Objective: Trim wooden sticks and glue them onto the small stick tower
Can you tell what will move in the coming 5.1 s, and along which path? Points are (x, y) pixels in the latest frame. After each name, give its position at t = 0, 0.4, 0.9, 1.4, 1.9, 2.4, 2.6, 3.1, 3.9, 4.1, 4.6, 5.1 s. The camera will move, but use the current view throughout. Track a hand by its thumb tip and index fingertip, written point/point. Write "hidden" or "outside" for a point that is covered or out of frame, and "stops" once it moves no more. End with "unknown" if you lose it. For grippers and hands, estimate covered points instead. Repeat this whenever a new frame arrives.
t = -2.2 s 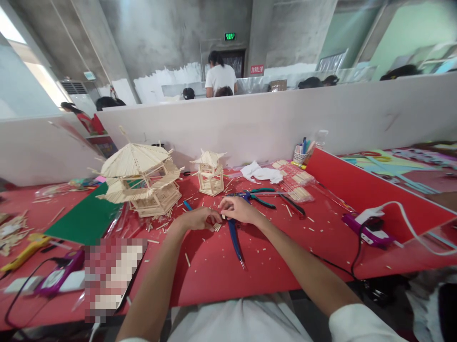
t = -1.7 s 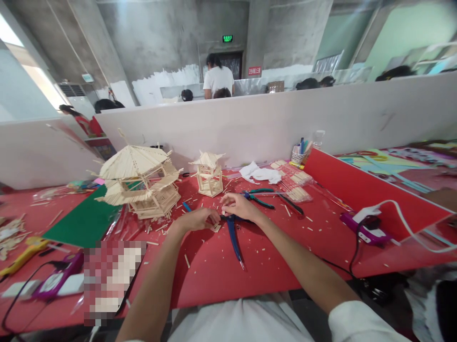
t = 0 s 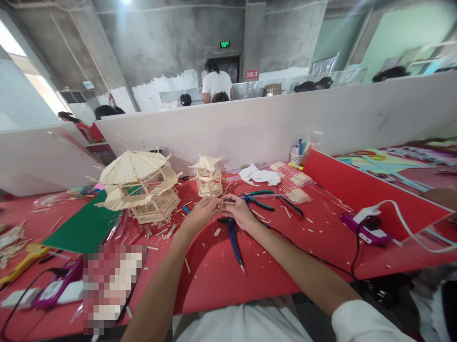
left hand: (221, 210)/(224, 203) (218, 210)/(220, 199) (219, 211)/(220, 200) (219, 212)/(220, 200) (217, 212)/(217, 198) (215, 238)/(221, 227) (215, 237)/(220, 229) (216, 218)/(217, 210) (221, 212)/(224, 202) stops

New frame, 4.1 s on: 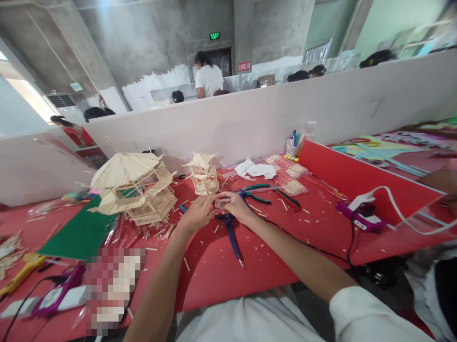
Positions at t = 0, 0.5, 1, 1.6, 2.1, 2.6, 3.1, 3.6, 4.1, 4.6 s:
left hand: (217, 210)/(220, 198) (216, 210)/(219, 196) (216, 211)/(218, 198) (215, 211)/(216, 200) (215, 211)/(218, 198) (215, 209)/(216, 197) (215, 207)/(211, 193) (213, 207)/(213, 197) stops

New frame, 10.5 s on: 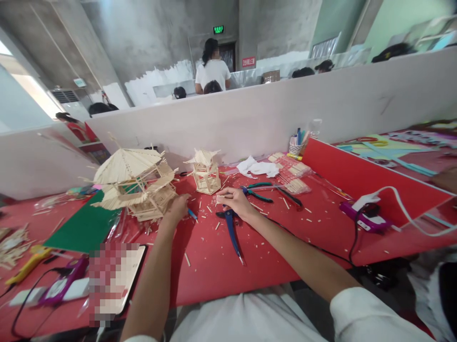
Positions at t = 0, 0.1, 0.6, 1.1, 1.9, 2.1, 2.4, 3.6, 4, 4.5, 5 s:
small bunch of short wooden sticks: (218, 199) (219, 200) (219, 199) (218, 199) (218, 200) (217, 202) (217, 201) (203, 198) stops
left hand: (188, 205)/(192, 199) (190, 203)/(193, 198) (207, 202)/(208, 190) (215, 205)/(218, 192) (214, 206)/(219, 193) (214, 208)/(220, 195) (214, 208)/(220, 194) (201, 203)/(204, 193) stops
right hand: (216, 199)/(218, 196) (216, 198)/(218, 196) (217, 199)/(218, 195) (217, 200)/(219, 194) (216, 201)/(218, 195) (215, 202)/(218, 195) (216, 203)/(217, 196) (213, 222)/(211, 224) (214, 226)/(215, 230) (217, 223)/(212, 229) (232, 222)/(230, 222)

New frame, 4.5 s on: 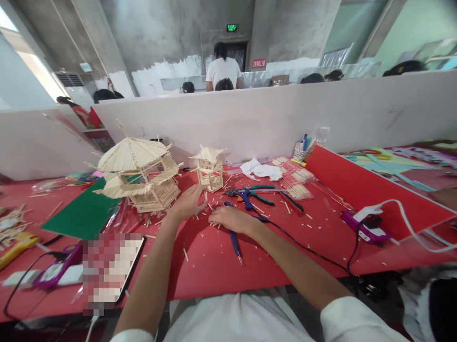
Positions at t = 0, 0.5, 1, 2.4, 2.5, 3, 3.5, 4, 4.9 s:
small bunch of short wooden sticks: (206, 196) (205, 197) (207, 195) (220, 198) (220, 198) (221, 194) (221, 196) stops
left hand: (204, 201)/(209, 191) (204, 201)/(209, 192) (205, 200)/(208, 190) (217, 204)/(221, 195) (218, 204)/(222, 192) (224, 200)/(220, 193) (226, 200)/(222, 201) stops
right hand: (218, 221)/(212, 226) (233, 221)/(231, 221) (215, 220)/(215, 222) (218, 199)/(221, 193) (219, 198)/(222, 192) (221, 194)/(224, 191) (221, 196)/(223, 194) stops

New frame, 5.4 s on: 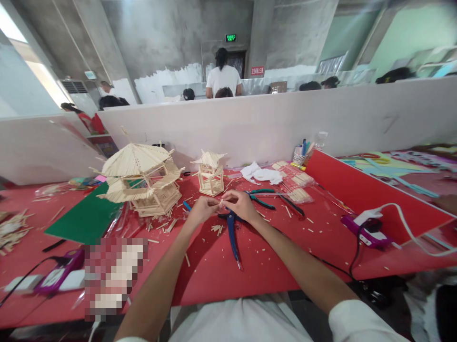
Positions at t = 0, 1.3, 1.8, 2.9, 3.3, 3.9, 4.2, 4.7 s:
blue hot glue gun: (232, 237) (229, 205) (222, 202) (221, 203) stops
small bunch of short wooden sticks: (221, 202) (206, 199) (208, 201) (208, 203) stops
left hand: (226, 206)/(223, 210) (211, 200)/(207, 202) (212, 205)/(209, 206) (211, 208)/(210, 209) stops
right hand: (222, 203)/(223, 200) (231, 215)/(237, 207) (227, 206)/(222, 205) (229, 208)/(225, 210) (229, 208)/(226, 212) (229, 208)/(223, 207) stops

